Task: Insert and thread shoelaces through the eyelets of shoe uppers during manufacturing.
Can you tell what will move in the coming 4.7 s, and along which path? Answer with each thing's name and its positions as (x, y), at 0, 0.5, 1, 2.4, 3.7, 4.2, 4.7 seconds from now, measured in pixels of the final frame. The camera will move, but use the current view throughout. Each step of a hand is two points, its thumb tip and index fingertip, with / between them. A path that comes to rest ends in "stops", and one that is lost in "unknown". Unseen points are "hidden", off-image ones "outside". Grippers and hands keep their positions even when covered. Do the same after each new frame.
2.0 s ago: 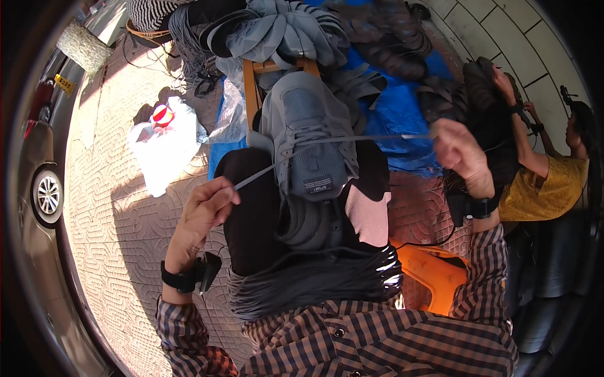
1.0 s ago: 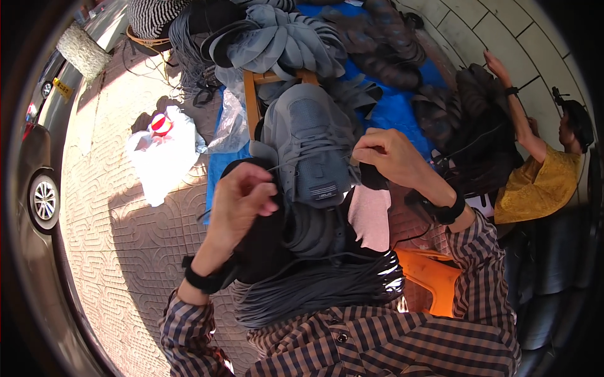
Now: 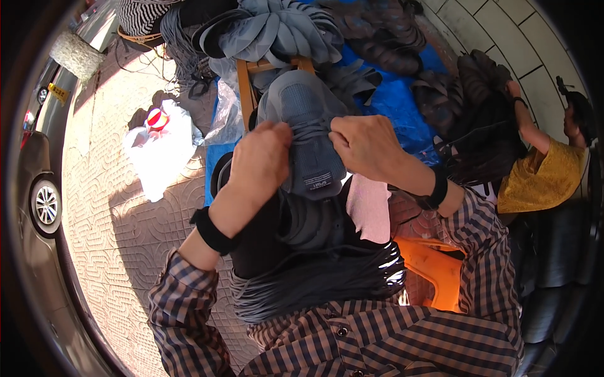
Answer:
flat grey shoelace: (309, 134) (312, 134) (311, 134) (298, 141) (317, 139) (307, 141) (307, 143)
left hand: (280, 144)/(284, 142) (283, 160)/(282, 147) (294, 166)/(294, 157) (323, 239)/(332, 237) (331, 202)/(327, 185) (352, 197)/(359, 209) (164, 245)/(162, 247)
right hand: (333, 140)/(343, 137) (354, 148)/(352, 125) (349, 159)/(342, 145) (337, 168)/(334, 160) (446, 149)/(442, 144) (339, 133)/(334, 128) (338, 146)/(349, 135)

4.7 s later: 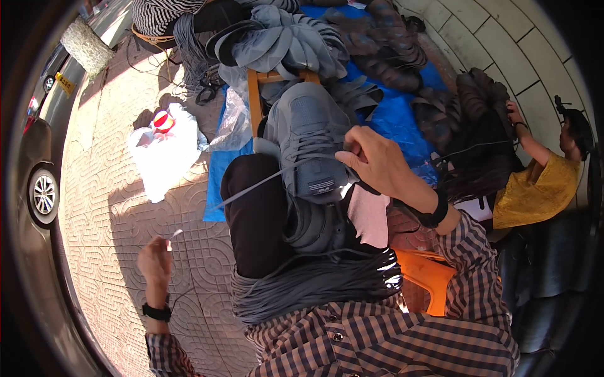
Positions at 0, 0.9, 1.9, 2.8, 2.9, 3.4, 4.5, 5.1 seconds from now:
left hand: (165, 244)/(163, 246) (231, 171)/(240, 166) (262, 182)/(269, 177) (292, 171)/(290, 163) (301, 180)/(290, 172) (294, 186)/(300, 170) (316, 263)/(317, 259) (312, 254)/(310, 249)
right hand: (343, 156)/(354, 146) (459, 130)/(446, 119) (370, 154)/(367, 156) (346, 159)/(353, 152) (349, 173)/(356, 155) (356, 174)/(339, 160) (350, 168)/(352, 163) (335, 179)/(330, 177)

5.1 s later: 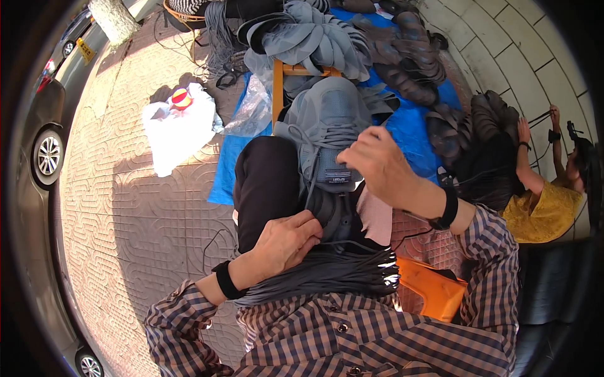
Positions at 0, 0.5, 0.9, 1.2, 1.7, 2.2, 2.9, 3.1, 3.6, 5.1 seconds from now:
flat grey shoelace: (333, 139) (326, 138) (328, 137) (325, 136) (324, 139) (347, 138) (342, 131) (341, 138) (337, 139) (341, 142)
left hand: (317, 241)/(316, 235) (320, 243)/(321, 238) (323, 243)/(323, 238) (322, 241)/(323, 236) (310, 224)/(320, 222) (324, 157)/(326, 154) (324, 159)/(335, 145) (327, 163)/(337, 150) (304, 143)/(306, 138) (326, 175)/(321, 166)
right hand: (351, 170)/(347, 167) (350, 153)/(347, 152) (344, 158)/(338, 152) (345, 153)/(339, 147) (337, 161)/(334, 155) (326, 230)/(317, 222) (357, 160)/(362, 157) (352, 166)/(354, 160) (369, 166)/(372, 154) (437, 165)/(438, 161)

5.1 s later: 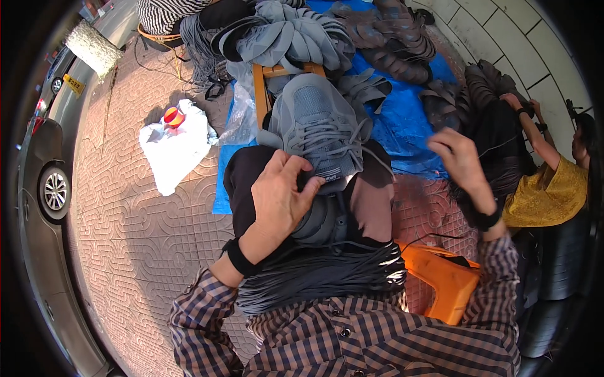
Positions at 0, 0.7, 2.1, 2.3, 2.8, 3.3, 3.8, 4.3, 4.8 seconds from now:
left hand: (312, 178)/(304, 170) (207, 206)/(207, 201) (295, 168)/(296, 161) (298, 173)/(296, 167) (290, 173)/(284, 161) (161, 176)/(165, 167) (261, 178)/(266, 175) (279, 170)/(280, 167) (290, 171)/(288, 167)
right hand: (431, 149)/(431, 144) (347, 142)/(352, 132) (356, 165)/(361, 157) (357, 167)/(357, 156) (359, 166)/(359, 153) (467, 113)/(458, 105) (380, 143)/(376, 144) (368, 157)/(369, 155) (356, 163)/(359, 156)

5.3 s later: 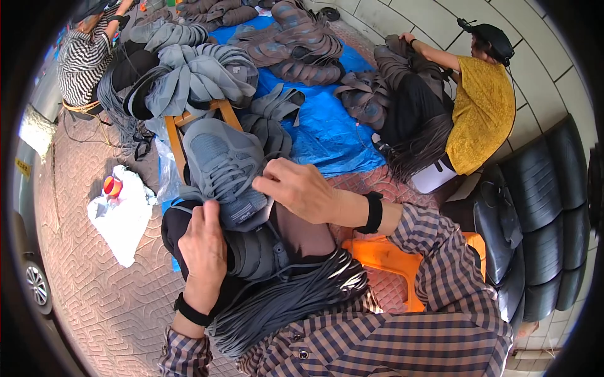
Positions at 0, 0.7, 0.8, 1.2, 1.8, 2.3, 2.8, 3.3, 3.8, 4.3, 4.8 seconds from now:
grey mesh shoe upper: (226, 172) (224, 176) (230, 175) (223, 172) (226, 174) (225, 177) (220, 177) (220, 182) (195, 197) (205, 174) (215, 169)
flat grey shoelace: (229, 180) (230, 184) (236, 182) (233, 177) (230, 183) (227, 186) (228, 185) (219, 196) (193, 186) (183, 155) (221, 185)
left hand: (214, 223)/(212, 212) (245, 259)/(244, 252) (268, 285)/(270, 277) (221, 209)/(222, 192) (211, 205)/(207, 199) (268, 238)/(268, 221) (268, 211)/(281, 214) (255, 309)/(265, 315) (263, 272)/(264, 251) (227, 200)/(236, 169) (226, 218)/(230, 208)
right hand: (272, 195)/(266, 184) (293, 275)/(291, 270) (292, 271)/(291, 268) (241, 231)/(236, 236) (304, 240)/(317, 240) (258, 161)/(251, 155) (262, 172)/(252, 167) (266, 220)/(243, 197) (169, 151)/(186, 171) (119, 136)/(149, 154) (236, 205)/(246, 208)

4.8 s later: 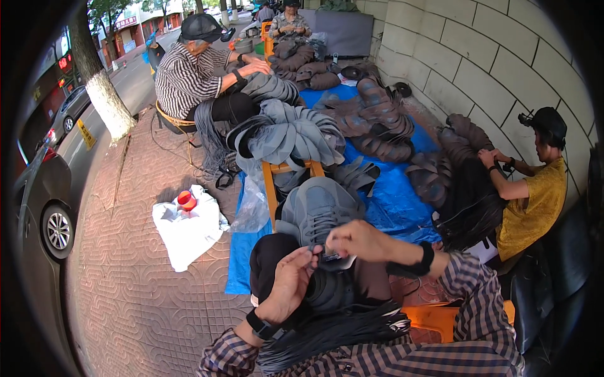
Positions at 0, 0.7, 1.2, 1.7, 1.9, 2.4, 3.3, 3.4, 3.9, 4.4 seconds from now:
grey mesh shoe upper: (319, 219) (327, 228) (323, 224) (321, 223) (324, 225) (285, 241) (258, 250) (249, 254) (267, 222) (301, 223)
flat grey shoelace: (321, 232) (330, 245) (327, 235) (325, 230) (322, 230) (277, 281) hidden hidden hidden hidden
nested stack of laced grey uppers: (329, 289) (329, 289) (329, 289) (320, 283) (321, 285) (323, 287) (325, 287) (317, 289) (307, 272) (317, 267)
stack of unlaced grey uppers: hidden hidden hidden (292, 226) (294, 229) (317, 219) (317, 219) (317, 219) (330, 228) (351, 209)
left hand: (317, 257)/(321, 251) (331, 297)/(334, 299) (309, 255)/(305, 229) (319, 305)/(311, 281) (315, 302)/(311, 277) (312, 295)/(307, 284) (310, 275)/(304, 259) (299, 270)/(292, 251) (279, 249)/(264, 235) (310, 285)/(313, 263)
right hand: (330, 249)/(336, 253) (339, 278)/(331, 279) (358, 248)/(350, 221) (352, 243)/(353, 208) (346, 240)/(353, 200) (284, 256)/(268, 217) (267, 263)/(265, 260) (271, 245)/(253, 236) (342, 229)/(345, 197) (370, 215)/(371, 190)

